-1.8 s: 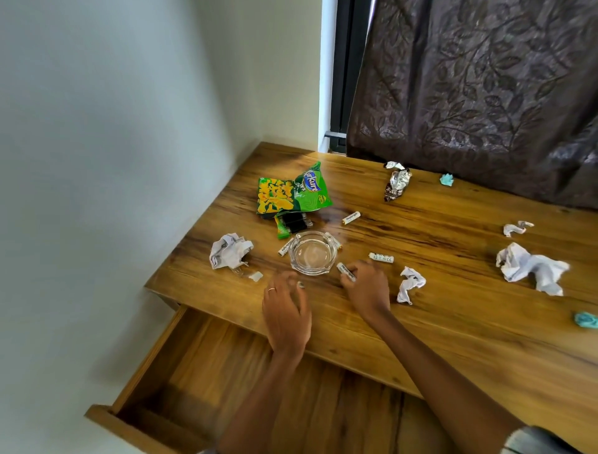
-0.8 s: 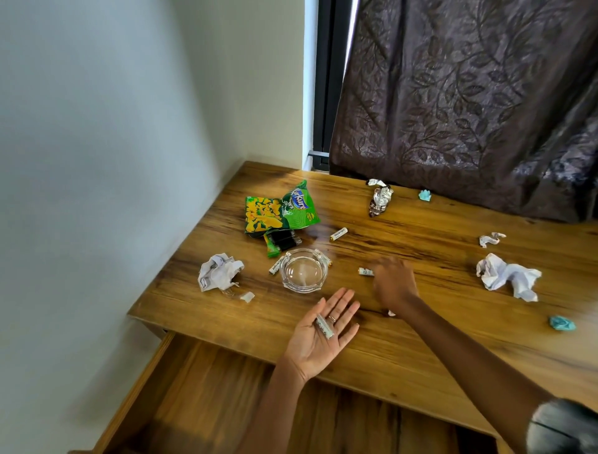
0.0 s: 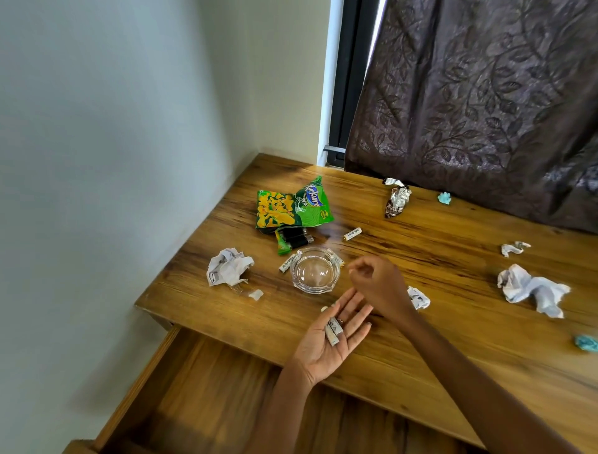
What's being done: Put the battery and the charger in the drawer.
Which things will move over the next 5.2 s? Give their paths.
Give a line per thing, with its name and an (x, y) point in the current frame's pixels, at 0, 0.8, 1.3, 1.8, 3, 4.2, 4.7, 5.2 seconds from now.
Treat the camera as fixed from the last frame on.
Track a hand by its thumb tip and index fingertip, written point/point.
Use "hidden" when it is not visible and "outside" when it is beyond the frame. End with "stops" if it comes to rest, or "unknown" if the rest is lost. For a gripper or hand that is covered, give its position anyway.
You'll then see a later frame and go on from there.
white battery: (331, 334) (335, 334) (334, 335) (336, 334) (338, 338) (332, 343) (331, 355) (323, 369)
white battery: (335, 325) (338, 325) (339, 325) (343, 324) (346, 331) (338, 333) (337, 342) hidden
white battery: (335, 257) (359, 274) (345, 320) (347, 320) (349, 327) (342, 330) (343, 342) hidden
white battery: (352, 234) (352, 234) (352, 234) (360, 252) (357, 329) (352, 327) (352, 341) hidden
white battery: (289, 263) (289, 263) (289, 263) (289, 263) (283, 267) (348, 309) (349, 322) (335, 330)
clear glass ashtray: (316, 270) (316, 270) (316, 270) (316, 270) (316, 270) (316, 270) (342, 286) (378, 332)
left hand: (342, 309)/(355, 299) (352, 309)/(362, 300) (348, 310)/(360, 301) (349, 309)/(360, 298) (351, 319)/(358, 312) (350, 320)/(359, 315) (350, 330)/(359, 325) (337, 339)/(349, 328)
right hand: (352, 269)/(346, 269) (361, 294)/(353, 266) (359, 261)/(351, 252) (361, 254)/(360, 242) (285, 267)/(285, 251) (352, 280)/(343, 279) (358, 302)/(339, 300) (374, 352)/(366, 334)

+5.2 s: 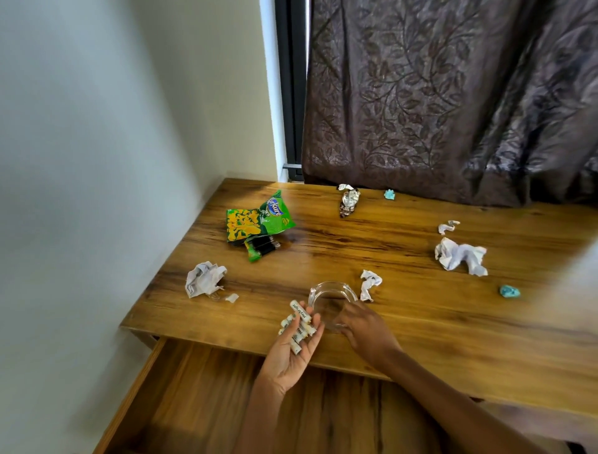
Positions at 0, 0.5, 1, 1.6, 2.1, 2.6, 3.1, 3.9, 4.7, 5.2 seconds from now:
white battery: (294, 345) (298, 434) outside hidden hidden hidden hidden hidden hidden hidden
white battery: (300, 311) (316, 391) (345, 428) (384, 453) hidden hidden hidden hidden hidden hidden
clear glass ashtray: (333, 304) (377, 433) outside outside outside outside outside outside outside outside
left hand: (303, 318)/(312, 308) (311, 400)/(327, 391) (348, 436)/(357, 431) outside (376, 438)/(394, 453) (376, 440)/(384, 438) outside/(376, 430) outside/(367, 419) outside/(413, 450) (384, 450)/(389, 413)
right hand: (337, 325)/(329, 313) outside outside (392, 453)/(382, 432) (397, 452)/(381, 438) (410, 442)/(396, 430) outside/(379, 447) outside/(383, 436) outside/(402, 435) (398, 432)/(381, 409)

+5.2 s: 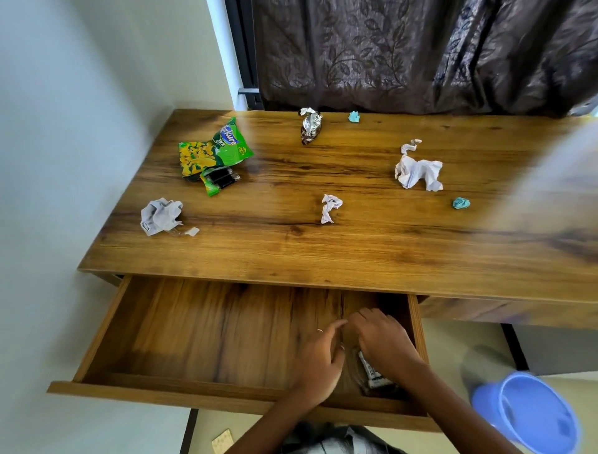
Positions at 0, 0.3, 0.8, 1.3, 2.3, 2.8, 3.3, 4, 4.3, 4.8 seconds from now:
slim black charger: (221, 174) (221, 174) (221, 174) (221, 174) (262, 202) (289, 237) (335, 334) (320, 362) (317, 369) (314, 373)
black charger with silver ends: (225, 181) (225, 181) (225, 181) (225, 181) (263, 206) (292, 221) (338, 317) (367, 350) (350, 369) (339, 376)
left hand: (343, 344)/(348, 315) (304, 308)/(315, 290) (250, 238)/(240, 220) (251, 235)/(237, 215) (252, 236)/(238, 216) (261, 253)/(267, 243) (332, 325)/(341, 333) (326, 365)/(330, 349) (321, 365)/(324, 345) (312, 366)/(317, 346)
right hand: (356, 329)/(342, 313) (332, 304)/(318, 290) (282, 247)/(272, 235) (228, 190)/(218, 171) (261, 215)/(268, 198) (279, 232)/(277, 229) (333, 329)/(335, 330) (362, 361)/(359, 330) (346, 354)/(345, 343) (346, 361)/(335, 343)

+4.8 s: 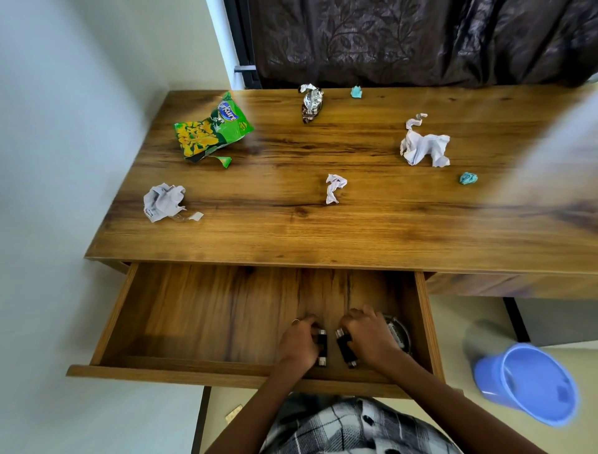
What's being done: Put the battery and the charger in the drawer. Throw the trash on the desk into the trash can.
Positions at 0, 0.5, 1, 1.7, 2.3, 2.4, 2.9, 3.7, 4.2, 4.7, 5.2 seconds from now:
slim black charger: (321, 346) (321, 345) (320, 345) (326, 293) (326, 293) (326, 293) hidden hidden hidden hidden hidden
black charger with silver ends: (346, 348) (340, 345) (331, 344) (337, 293) (337, 293) (337, 293) hidden hidden hidden hidden hidden
wooden drawer: (266, 324) (266, 324) (266, 324) (263, 325) (270, 301) (270, 295) (260, 272) (260, 272) hidden hidden hidden
large crumpled white paper: (424, 147) (424, 147) (424, 147) (424, 147) (424, 147) (424, 147) (424, 147) (424, 147) (424, 147) (409, 147) (393, 151)
left hand: (319, 341)/(323, 322) (317, 349)/(319, 322) (320, 349)/(318, 317) (341, 402)/(312, 324) (341, 340)/(300, 272) (340, 328)/(300, 265) (311, 283)/(304, 254) (322, 272)/(312, 248) (348, 215)/(335, 195) (399, 173)/(397, 160) (391, 132)/(410, 151)
right hand: (351, 335)/(340, 319) (346, 350)/(342, 318) (336, 350)/(335, 310) (335, 409)/(345, 323) (336, 339)/(349, 255) (335, 322)/(352, 247) (345, 290)/(353, 259) (351, 270)/(352, 261) (397, 197)/(396, 182) (404, 148)/(408, 138) (390, 152)/(387, 141)

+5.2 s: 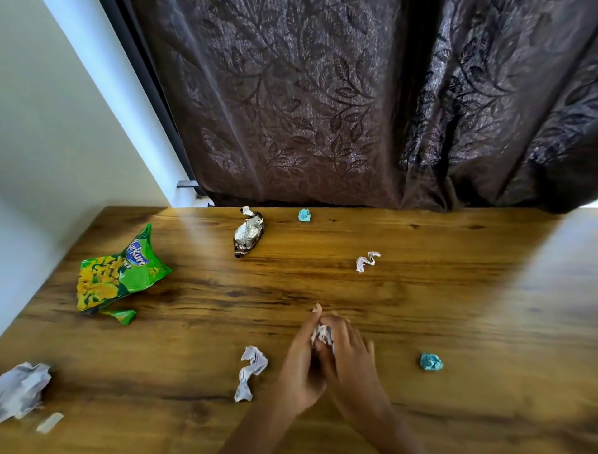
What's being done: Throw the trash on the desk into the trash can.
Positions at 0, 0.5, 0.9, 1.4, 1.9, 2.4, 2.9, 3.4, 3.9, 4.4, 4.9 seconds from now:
large crumpled white paper: (322, 335) (290, 344) (281, 335) (268, 325) (230, 307) (231, 318) (273, 355) outside outside outside outside
small twisted white paper scrap: (366, 260) (362, 261) (313, 267) (273, 304) (235, 291) hidden hidden hidden hidden hidden hidden
crumpled teal paper ball: (305, 215) (305, 215) (305, 215) (305, 215) (300, 238) (292, 273) (279, 331) outside hidden hidden hidden
left hand: (319, 308)/(350, 328) (297, 313)/(297, 326) (282, 306)/(293, 305) (267, 303)/(279, 297) (230, 283)/(243, 280) (232, 292)/(245, 289) (273, 318)/(292, 318) (399, 445)/outside outside outside outside
right hand: (318, 339)/(316, 317) (358, 264)/(357, 247) (306, 264)/(304, 255) (268, 279)/(277, 255) (300, 224)/(299, 207) (311, 300)/(303, 289) (280, 332)/(266, 314) outside/(436, 450) outside outside outside

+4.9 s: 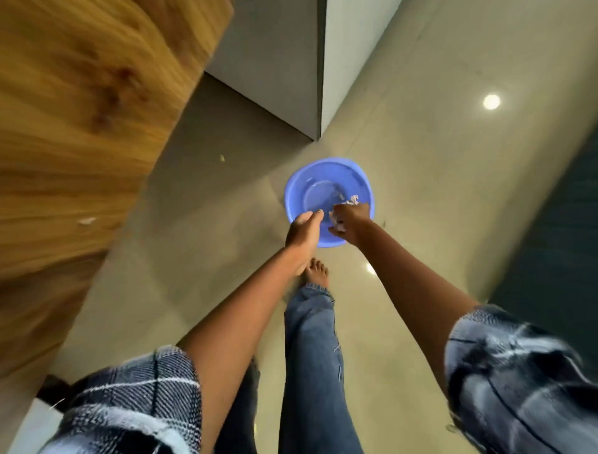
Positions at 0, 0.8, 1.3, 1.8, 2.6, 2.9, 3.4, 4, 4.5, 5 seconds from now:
large crumpled white paper: (344, 212) (295, 255) hidden hidden hidden hidden hidden hidden hidden hidden
left hand: (321, 214)/(328, 220) (281, 230)/(292, 244) unknown
right hand: (337, 203)/(340, 203) (310, 220)/(309, 225) unknown

